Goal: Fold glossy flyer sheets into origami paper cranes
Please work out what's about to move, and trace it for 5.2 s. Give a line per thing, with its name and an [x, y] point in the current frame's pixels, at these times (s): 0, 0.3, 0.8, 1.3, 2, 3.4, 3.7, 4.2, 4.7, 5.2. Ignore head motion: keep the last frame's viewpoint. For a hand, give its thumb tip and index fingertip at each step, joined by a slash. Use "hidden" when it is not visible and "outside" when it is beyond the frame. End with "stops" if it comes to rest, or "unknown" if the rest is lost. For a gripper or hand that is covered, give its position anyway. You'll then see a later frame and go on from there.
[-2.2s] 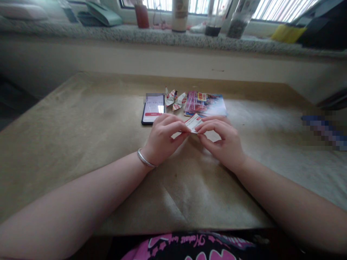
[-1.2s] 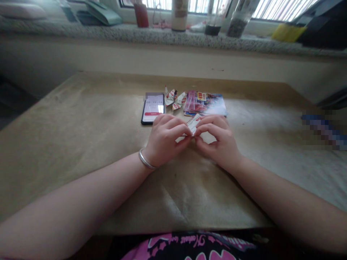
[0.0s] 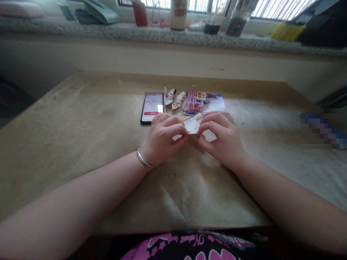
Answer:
folded glossy flyer sheet: [194, 123] [194, 123] [194, 123] [194, 122] [191, 124] [193, 131] [191, 129] [189, 128] stops
left hand: [189, 134]/[185, 137] [189, 134]/[185, 137] [188, 133]/[185, 136] [185, 129]/[185, 123] [184, 133]/[191, 134] [188, 145]/[194, 140] [193, 152]/[196, 145] [191, 147]/[192, 146] [193, 154]/[197, 156] [193, 149]/[192, 155]

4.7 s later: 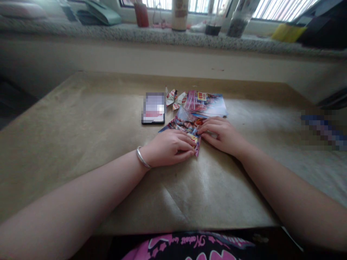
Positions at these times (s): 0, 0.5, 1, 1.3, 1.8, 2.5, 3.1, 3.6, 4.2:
folded glossy flyer sheet: [189, 127] [189, 128] [188, 126] [189, 126] [189, 126] [189, 126] [191, 127] [193, 133] [193, 133]
left hand: [194, 154]/[198, 157] [194, 149]/[193, 155] [195, 151]/[199, 150] [194, 153]/[198, 148] [194, 154]/[199, 138] [194, 154]/[197, 137] [191, 153]/[196, 133] [191, 150]/[197, 116] [192, 146]/[196, 112]
right hand: [203, 135]/[198, 136] [204, 136]/[199, 137] [203, 131]/[200, 128] [205, 126]/[202, 124] [203, 122]/[202, 119] [204, 118]/[208, 123] [196, 130]/[201, 129] [197, 133]/[199, 130] [196, 133]/[200, 130]

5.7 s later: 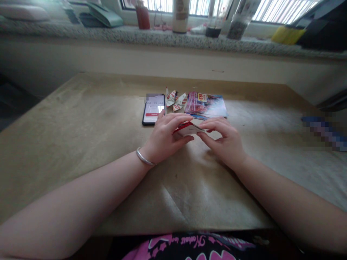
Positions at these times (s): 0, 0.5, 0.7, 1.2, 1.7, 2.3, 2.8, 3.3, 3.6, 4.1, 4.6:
left hand: [193, 137]/[193, 121] [198, 138]/[195, 132] [197, 137]/[192, 131] [196, 136]/[196, 134] [195, 135]/[195, 133] [195, 134]/[193, 134] [192, 135]/[190, 136] [194, 137]/[190, 138] [194, 137]/[191, 137] [194, 137]/[191, 140] [192, 137]/[189, 141]
right hand: [199, 133]/[198, 130] [201, 134]/[200, 132] [202, 135]/[201, 132] [201, 135]/[201, 134] [200, 135]/[201, 136] [201, 135]/[201, 137] [199, 137]/[198, 139] stops

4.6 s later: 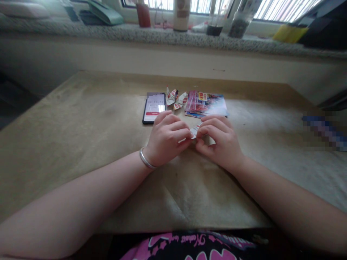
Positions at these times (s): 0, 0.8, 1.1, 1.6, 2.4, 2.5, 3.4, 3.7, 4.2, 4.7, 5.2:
folded glossy flyer sheet: [194, 132] [195, 133] [196, 132] [197, 130] [195, 116] [195, 115] [195, 121] [193, 118] [194, 123] [194, 125] [192, 127]
left hand: [193, 136]/[189, 140] [193, 137]/[189, 141] [194, 137]/[188, 141] [193, 136]/[187, 138] [181, 121]/[183, 118] [182, 122]/[182, 119] [183, 126]/[175, 122] [179, 128]/[175, 118] [180, 127]/[181, 123] [187, 129]/[188, 129] [189, 132]/[188, 130]
right hand: [201, 138]/[199, 140] [205, 138]/[203, 140] [206, 138]/[204, 139] [207, 136]/[205, 132] [205, 128]/[211, 129] [205, 125]/[211, 127] [199, 130]/[203, 131] [201, 125]/[204, 127] [201, 128]/[205, 128] [198, 130]/[200, 131] [196, 130]/[199, 130]

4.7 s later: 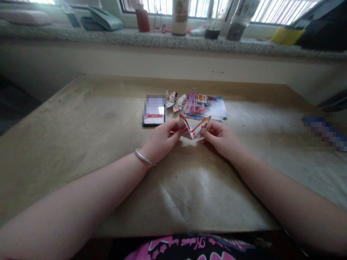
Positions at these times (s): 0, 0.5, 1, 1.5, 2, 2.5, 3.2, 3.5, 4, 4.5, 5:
folded glossy flyer sheet: [193, 127] [192, 129] [192, 128] [192, 127] [192, 126] [192, 126] [191, 128] [191, 133] [193, 132] [194, 133] [194, 137]
left hand: [186, 131]/[188, 131] [188, 134]/[188, 132] [190, 135]/[187, 128] [191, 138]/[187, 127] [191, 139]/[188, 129] [188, 140]/[189, 129] [189, 142]/[190, 129] [189, 132]/[190, 131] [191, 133]/[190, 130] [191, 134]/[190, 133] [193, 138]/[192, 139]
right hand: [197, 132]/[200, 133] [195, 132]/[198, 132] [195, 132]/[199, 130] [191, 134]/[197, 129] [189, 139]/[192, 130] [190, 142]/[189, 130] [190, 139]/[188, 132] [189, 139]/[186, 137] [192, 135]/[196, 136] [197, 134]/[196, 133] [198, 139]/[196, 139]

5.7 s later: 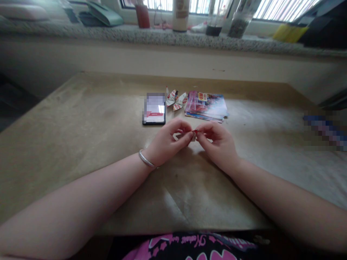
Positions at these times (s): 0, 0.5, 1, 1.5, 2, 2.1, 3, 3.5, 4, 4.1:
left hand: [193, 135]/[192, 133] [193, 136]/[191, 134] [190, 135]/[186, 132] [186, 136]/[185, 127] [185, 137]/[187, 133] [185, 137]/[187, 134] [185, 140]/[188, 139] [184, 139]/[188, 131] [181, 138]/[184, 137] [182, 138]/[185, 138]
right hand: [197, 135]/[197, 135] [195, 130]/[201, 129] [191, 137]/[193, 130] [192, 134]/[194, 127] [192, 136]/[187, 133] [191, 137]/[186, 134] [188, 140]/[187, 133] [194, 135]/[191, 124] [192, 136]/[189, 129] [192, 136]/[189, 131]

